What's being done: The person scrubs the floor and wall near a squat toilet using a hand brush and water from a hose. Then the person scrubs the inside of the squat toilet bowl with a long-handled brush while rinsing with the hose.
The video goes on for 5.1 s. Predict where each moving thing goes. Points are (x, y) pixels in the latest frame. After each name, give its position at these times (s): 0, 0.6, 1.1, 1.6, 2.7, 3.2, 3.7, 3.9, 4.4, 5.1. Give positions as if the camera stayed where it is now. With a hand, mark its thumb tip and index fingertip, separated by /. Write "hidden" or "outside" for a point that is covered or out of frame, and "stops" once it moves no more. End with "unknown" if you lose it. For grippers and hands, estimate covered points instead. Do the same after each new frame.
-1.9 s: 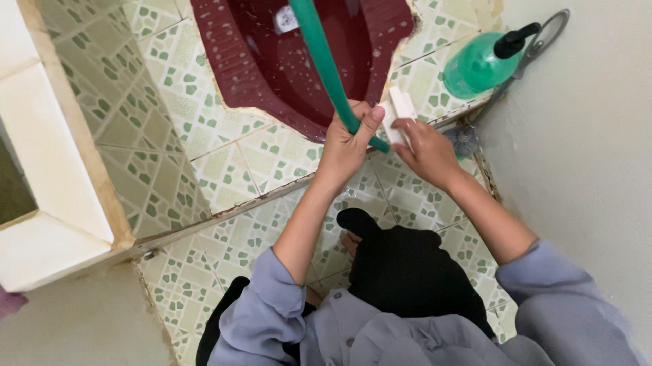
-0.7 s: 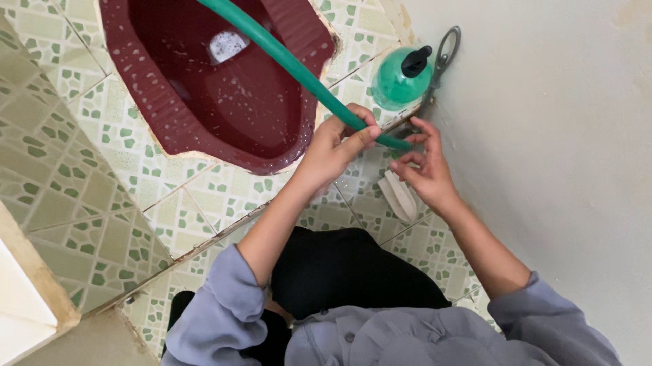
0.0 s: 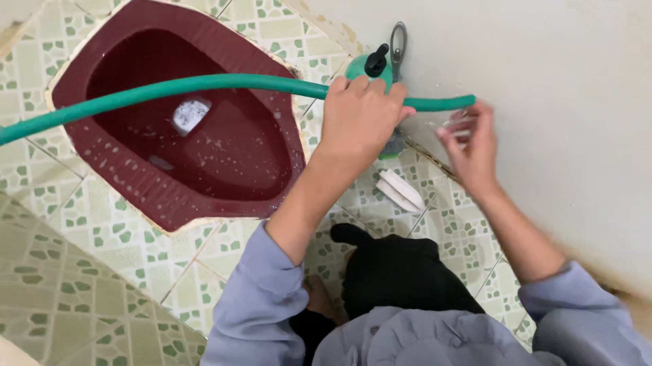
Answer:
green water hose: (224, 80) (259, 88) (290, 116) (315, 127) (342, 128) (321, 119) (281, 98) (281, 95) (302, 130) (307, 180)
white hand scrub brush: (400, 190) (425, 182) (474, 134) (477, 136) (536, 114) (522, 89) (492, 91) (446, 93) (532, 128) (545, 153)
left hand: (410, 115)/(389, 106) (449, 82)/(426, 76) (465, 100)/(443, 92) (475, 113)/(451, 107) (505, 106)/(475, 100) (483, 98)/(453, 93) (437, 84)/(410, 82) (435, 81)/(408, 79) (460, 119)/(428, 117) (502, 159)/(469, 147)
right hand: (441, 132)/(465, 109) (419, 197)/(429, 184) (437, 136)/(436, 127) (437, 140)/(435, 129) (468, 119)/(465, 102) (454, 101)/(450, 87) (433, 102)/(432, 87) (394, 93)/(395, 82) (475, 138)/(474, 118) (495, 165)/(491, 147)

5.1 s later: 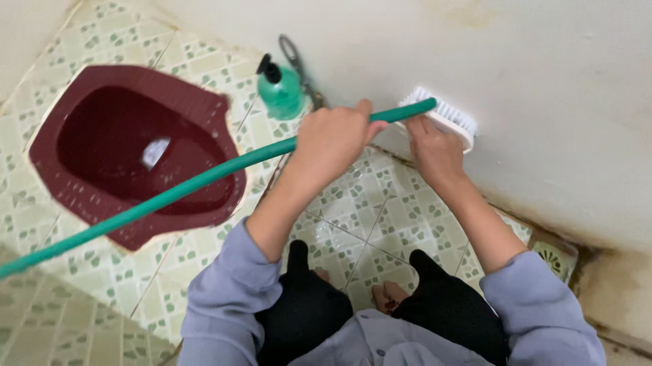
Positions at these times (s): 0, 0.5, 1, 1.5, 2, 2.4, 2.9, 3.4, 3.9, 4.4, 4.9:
green water hose: (209, 176) (206, 199) (248, 181) (239, 153) (245, 151) (250, 162) (252, 171) (244, 164) (233, 153) (228, 146) (210, 171)
white hand scrub brush: (441, 117) (463, 113) (470, 148) (439, 123) (455, 80) (479, 154) (502, 148) (479, 114) (422, 87) (429, 95) (424, 87)
left hand: (385, 127)/(358, 124) (398, 143)/(380, 140) (405, 130)/(377, 131) (391, 95)/(363, 96) (400, 83)/(371, 87) (403, 111)/(375, 112) (403, 125)/(377, 126) (388, 105)/(362, 109) (372, 82)/(347, 87) (364, 65)/(342, 69) (319, 53)/(303, 63)
right hand: (419, 140)/(409, 124) (438, 141)/(439, 119) (455, 169)/(450, 160) (414, 136)/(407, 127) (419, 99)/(411, 82) (462, 170)/(459, 162) (480, 165)/(484, 157) (453, 136)/(458, 131) (396, 111)/(393, 99) (406, 115)/(402, 102) (398, 106)/(393, 92)

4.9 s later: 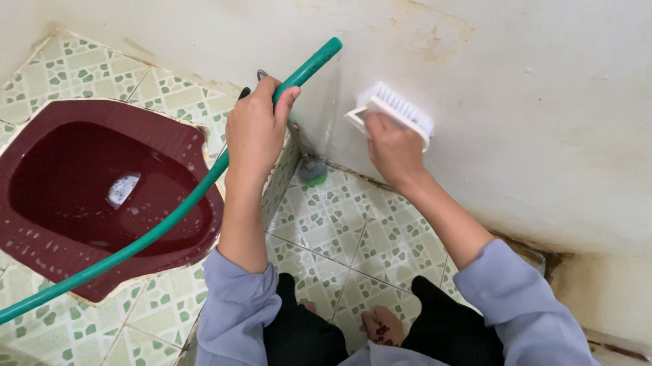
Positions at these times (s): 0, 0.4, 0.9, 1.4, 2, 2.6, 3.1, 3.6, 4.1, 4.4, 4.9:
green water hose: (188, 204) (183, 220) (176, 229) (172, 236) (178, 231) (194, 212) (196, 205) (193, 216) (183, 220) (171, 228) (113, 227)
white hand scrub brush: (393, 115) (347, 89) (321, 72) (326, 52) (381, 81) (434, 124) (404, 127) (406, 186) (381, 177) (332, 164) (326, 219)
left hand: (296, 86)/(280, 96) (278, 92)/(264, 104) (262, 78)/(255, 87) (248, 70)/(245, 82) (288, 91)/(277, 101) (347, 136)/(330, 137) (341, 130)/(322, 134) (341, 162)/(324, 162) (330, 171)/(313, 169) (314, 173)/(299, 173) (244, 205)/(230, 206)
right hand: (371, 133)/(366, 120) (328, 107)/(319, 100) (293, 91)/(287, 78) (306, 77)/(292, 63) (361, 106)/(355, 98) (418, 151)/(417, 142) (385, 147)/(379, 143) (390, 196)/(381, 187) (363, 192)/(357, 183) (338, 180)/(337, 164) (322, 220)/(317, 210)

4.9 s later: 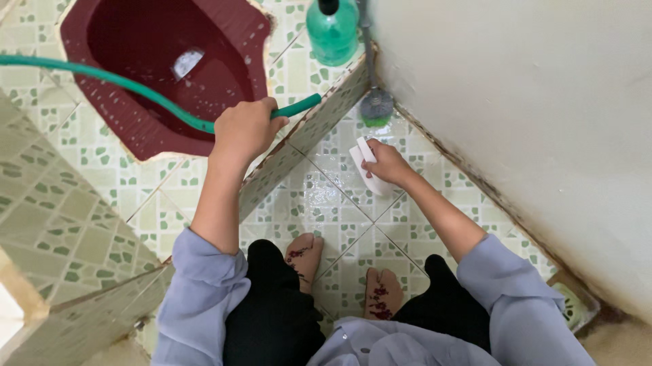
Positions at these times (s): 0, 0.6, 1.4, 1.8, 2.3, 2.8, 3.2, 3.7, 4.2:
green water hose: (153, 96) (122, 145) (179, 147) (167, 141) (125, 126) (110, 158) outside outside outside
white hand scrub brush: (369, 166) (308, 171) (261, 248) (267, 243) stops
long-handled grey toilet brush: (371, 59) (371, 59) (371, 59) (371, 59) (373, 52) (400, 96) (373, 131) (244, 133) (129, 101)
left hand: (285, 119)/(272, 115) (177, 173)/(179, 175) (198, 185)/(205, 180) (203, 185)/(202, 172) (322, 116)/(306, 111) (289, 118)/(286, 133) (217, 161)/(220, 178) (129, 155)/(152, 182) (79, 155)/(112, 181)
right hand: (364, 164)/(363, 152) (308, 167)/(295, 142) (270, 244)/(257, 238) (304, 215)/(290, 209) (381, 58)/(380, 45) (412, 101)/(416, 103) (451, 148)/(437, 136) (301, 173)/(294, 155) (197, 141)/(197, 131)

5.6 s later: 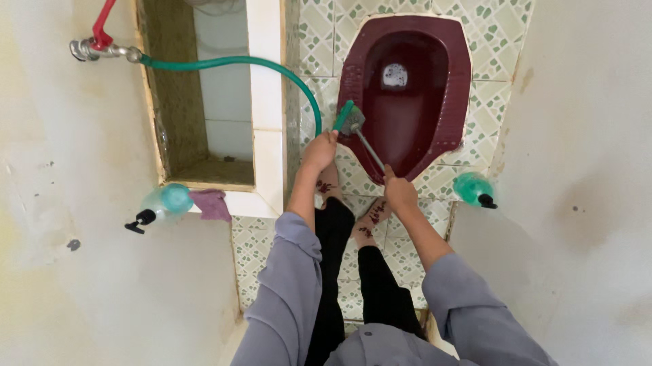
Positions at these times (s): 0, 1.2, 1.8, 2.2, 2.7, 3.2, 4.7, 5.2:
green water hose: (275, 66) (282, 77) (295, 79) (299, 81) (312, 86) (314, 93) (306, 93) (301, 89)
long-handled grey toilet brush: (369, 148) (447, 41) (489, 52) (488, 77) (489, 110) (479, 132) (428, 217) (413, 197)
left hand: (334, 126)/(332, 137) (357, 62)/(353, 81) (382, 66)/(376, 83) (390, 83)/(383, 100) (427, 129)/(414, 138) (438, 159)/(425, 165) (392, 178)/(381, 184) (380, 182)/(370, 187)
right hand: (386, 172)/(386, 159) (434, 102)/(437, 95) (455, 108)/(457, 102) (460, 134)/(465, 124) (459, 158)/(463, 151) (450, 178)/(454, 172) (426, 252)/(428, 241) (412, 229)/(413, 221)

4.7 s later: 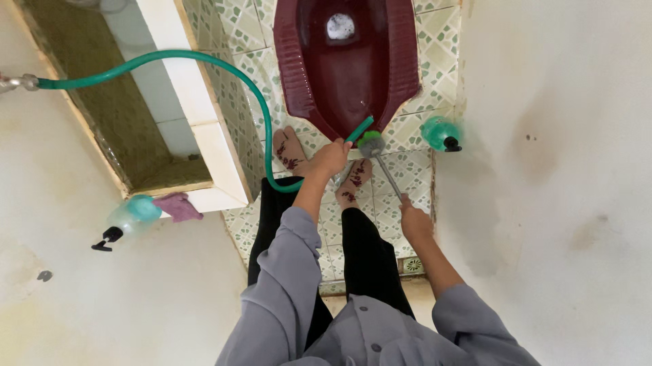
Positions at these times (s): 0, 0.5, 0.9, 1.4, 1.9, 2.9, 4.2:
long-handled grey toilet brush: (387, 175) (372, 159) (362, 139) (356, 131) (353, 127) (371, 142) (402, 116)
left hand: (348, 141)/(341, 150) (336, 148)/(330, 155) (331, 150)/(326, 157) (333, 150)/(328, 158) (329, 153)/(325, 161) (319, 145)/(316, 155) (331, 152)/(327, 162)
right hand: (401, 207)/(403, 195) (384, 187)/(386, 178) (371, 162)/(372, 155) (364, 155)/(366, 152) (362, 148)/(365, 146) (385, 167)/(387, 159) (414, 155)/(417, 143)

